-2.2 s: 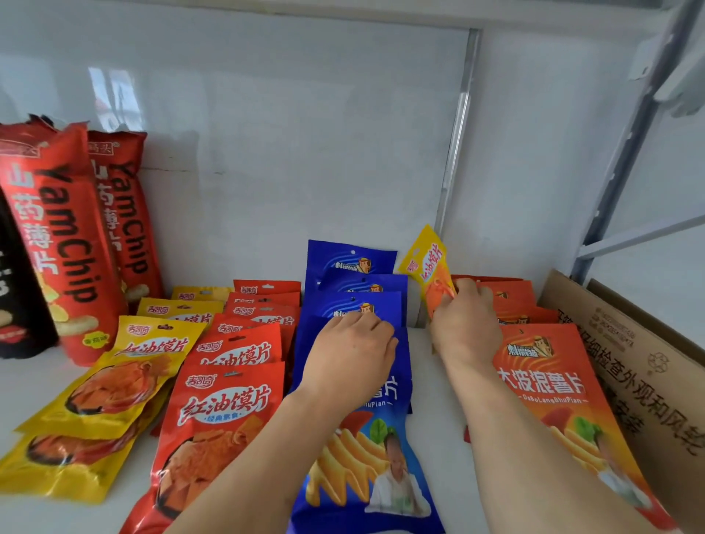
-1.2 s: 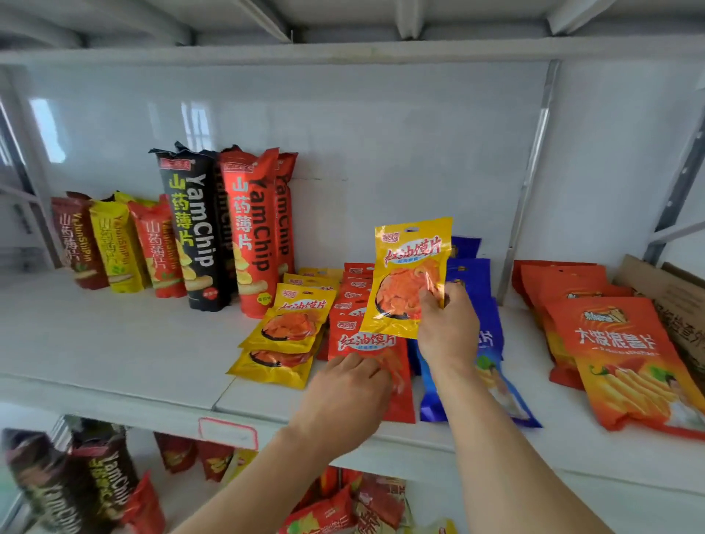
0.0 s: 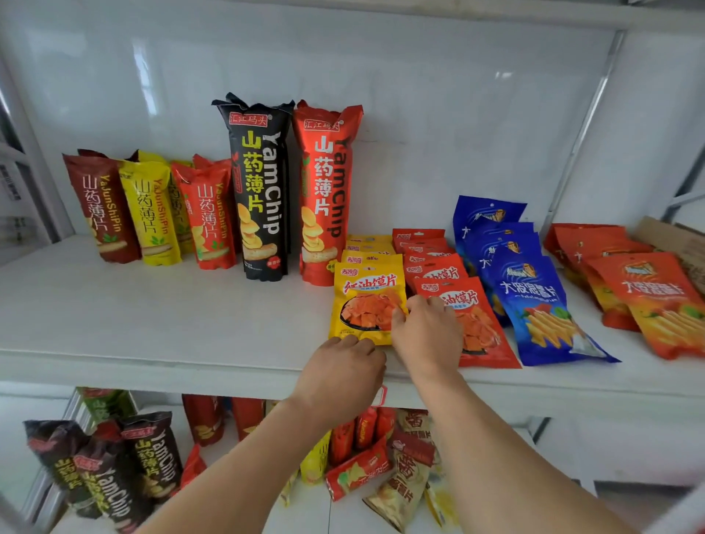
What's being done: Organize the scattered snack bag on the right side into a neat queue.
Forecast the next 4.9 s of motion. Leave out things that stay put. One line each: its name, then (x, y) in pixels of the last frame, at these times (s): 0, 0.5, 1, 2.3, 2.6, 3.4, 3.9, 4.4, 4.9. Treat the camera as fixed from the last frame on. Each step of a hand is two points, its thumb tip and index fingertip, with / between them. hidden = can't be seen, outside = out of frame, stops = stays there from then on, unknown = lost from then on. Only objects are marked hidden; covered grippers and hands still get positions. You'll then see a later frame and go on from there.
yellow flat snack packet: (369, 299) (353, 310) stops
orange wavy potato chip bags: (659, 301) (659, 301) (659, 301) (636, 316) (629, 316) (642, 317) (635, 312) (627, 309) (646, 301)
left hand: (376, 368)/(366, 378) (468, 358)/(468, 356) (652, 317)/(624, 324) (602, 253)/(585, 267) (596, 261)/(580, 272) (597, 258)/(604, 279) (614, 253)/(596, 269) (600, 256)/(573, 265) (614, 251)/(580, 244)
right hand: (400, 304)/(411, 306) (522, 317)/(525, 322) (700, 322)/(700, 314) (669, 293)/(676, 293) (661, 294)/(669, 293) (669, 296)/(675, 304) (661, 288)/(662, 299) (655, 286)/(671, 286) (659, 288)/(674, 288)

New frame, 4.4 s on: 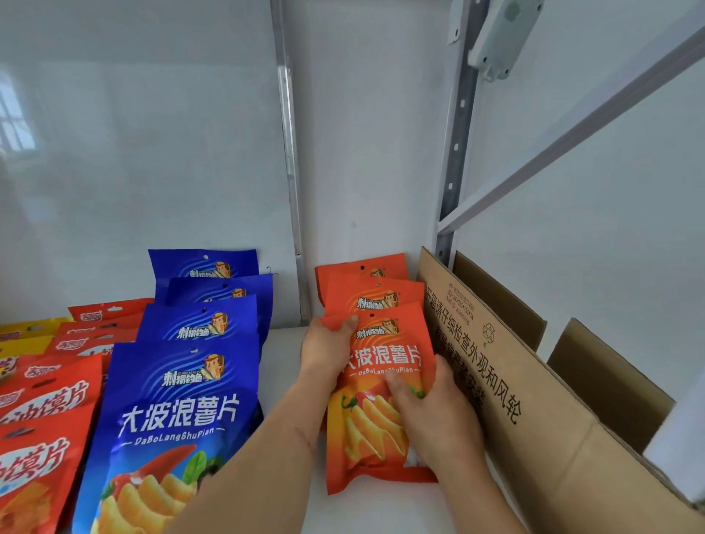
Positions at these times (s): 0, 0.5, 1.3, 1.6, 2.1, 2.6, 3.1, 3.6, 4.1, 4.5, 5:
orange wavy potato chip bags: (380, 391) (384, 385) (392, 382) stops
blue wavy potato chip bags: (167, 438) (167, 438) (186, 452) (197, 446) (215, 431) (240, 427) (255, 430) (248, 426) (255, 417) (230, 429) (233, 438)
red flat snack packets: (28, 484) (28, 484) (28, 484) (28, 484) (28, 484) (28, 484) (28, 484) (28, 484) (28, 484) (28, 484) (25, 532)
left hand: (357, 309)/(342, 320) (350, 308)/(320, 299) (194, 352)/(151, 328) (201, 339)/(166, 338) (217, 340)/(203, 346) (226, 334)/(218, 345) (216, 336)/(207, 340) (203, 335)/(196, 345) (211, 363)/(204, 358) (98, 365)/(84, 330) (13, 451)/outside
right hand: (392, 361)/(434, 347) (396, 365)/(432, 352) (173, 454)/(255, 401) (164, 454)/(249, 400) (190, 439)/(257, 387) (222, 405)/(293, 371) (255, 308)/(316, 318) (223, 363)/(284, 337) (208, 439)/(281, 402) (164, 461)/(219, 422) outside/(31, 475)

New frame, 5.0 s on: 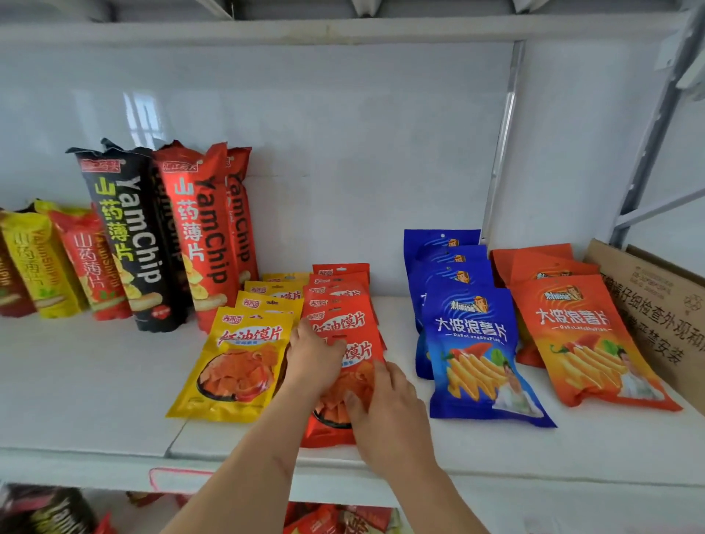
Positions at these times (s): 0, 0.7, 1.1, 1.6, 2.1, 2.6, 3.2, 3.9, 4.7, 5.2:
yellow flat snack packet: (237, 366) (237, 366) (237, 366) (237, 366) (237, 366) (237, 366) (237, 366) (247, 367) (274, 363) (283, 365)
red flat snack packets: (344, 391) (346, 375) (347, 379) (351, 381) (363, 368) (363, 369) (359, 360) (368, 366) stops
left hand: (343, 339)/(312, 319) (356, 313)/(318, 312) (348, 278)/(322, 286) (351, 280)/(327, 293) (361, 277)/(356, 291) (363, 297)/(352, 303) (342, 279)/(318, 269) (236, 343)/(203, 323) (260, 316)/(256, 316) (258, 306)/(260, 309)
right hand: (348, 381)/(373, 349) (345, 364)/(382, 347) (349, 356)/(385, 345) (347, 347)/(386, 335) (357, 339)/(394, 327) (350, 348)/(388, 335) (358, 340)/(382, 336) (253, 368)/(274, 359) (232, 363)/(283, 340) (259, 304)/(307, 315)

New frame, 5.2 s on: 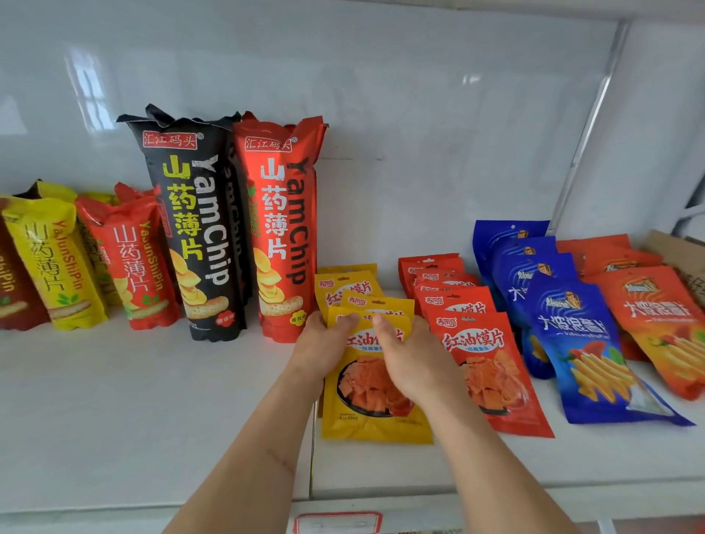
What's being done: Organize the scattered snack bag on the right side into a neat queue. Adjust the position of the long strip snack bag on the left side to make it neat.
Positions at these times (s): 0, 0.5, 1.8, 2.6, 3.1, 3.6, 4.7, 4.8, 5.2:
tall black YamChip bag: (196, 229) (196, 229) (196, 229) (196, 229) (196, 229) (196, 229) (200, 224) (202, 220) (209, 222)
left hand: (355, 309)/(346, 311) (351, 290)/(332, 300) (359, 266)/(351, 285) (348, 330)/(328, 312) (358, 330)/(332, 315) (334, 335)/(312, 331) (229, 324)/(197, 285) (232, 326)/(203, 289) (231, 322)/(193, 286)
right hand: (378, 309)/(409, 317) (374, 308)/(415, 301) (351, 394)/(390, 361) (365, 401)/(400, 352) (368, 393)/(397, 353) (376, 388)/(401, 354) (245, 289)/(290, 265) (256, 286)/(293, 264) (251, 285)/(299, 254)

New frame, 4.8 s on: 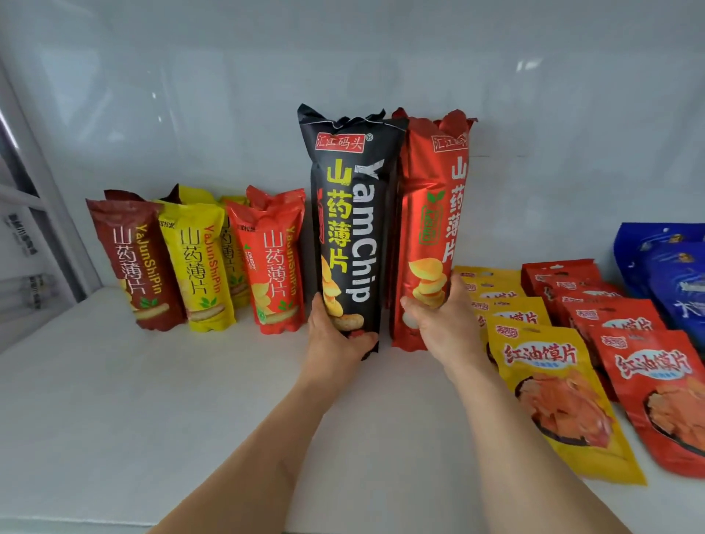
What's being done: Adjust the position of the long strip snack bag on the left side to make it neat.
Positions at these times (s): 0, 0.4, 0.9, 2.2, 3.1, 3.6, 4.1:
tall red YamChip bag: (434, 229) (435, 230) (438, 232) (444, 218) (368, 234) stops
tall black YamChip bag: (350, 226) (351, 227) (350, 228) (359, 226) (359, 242) stops
small yellow yam chip bag: (198, 266) (198, 266) (198, 266) (198, 266) (212, 260) (220, 259) (206, 262)
left hand: (379, 337)/(338, 296) (369, 332)/(323, 292) (371, 330)/(326, 295) (356, 337)/(309, 301) (226, 308)/(189, 292) (229, 308)/(197, 297) (167, 302)/(109, 285)
right hand: (404, 296)/(435, 273) (397, 294)/(441, 262) (404, 285)/(445, 267) (400, 284)/(447, 266) (223, 241)/(300, 233) (231, 249)/(298, 239) (177, 290)/(246, 267)

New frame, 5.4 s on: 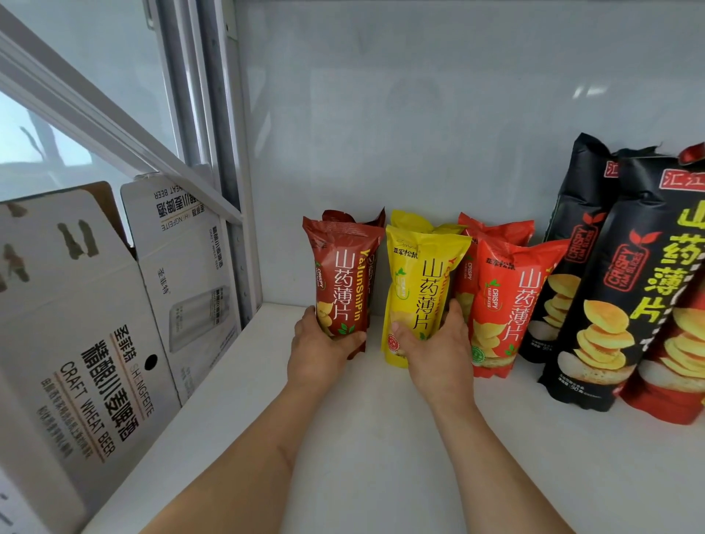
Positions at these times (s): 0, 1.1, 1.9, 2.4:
small maroon yam chip bag: (350, 218) (347, 223) (342, 222) (335, 217)
left hand: (369, 329)/(320, 304) (352, 213)/(346, 219) (334, 199)/(337, 205) (349, 257)/(304, 215)
right hand: (394, 321)/(453, 297) (373, 215)/(394, 202) (382, 205)/(401, 188) (387, 282)/(468, 250)

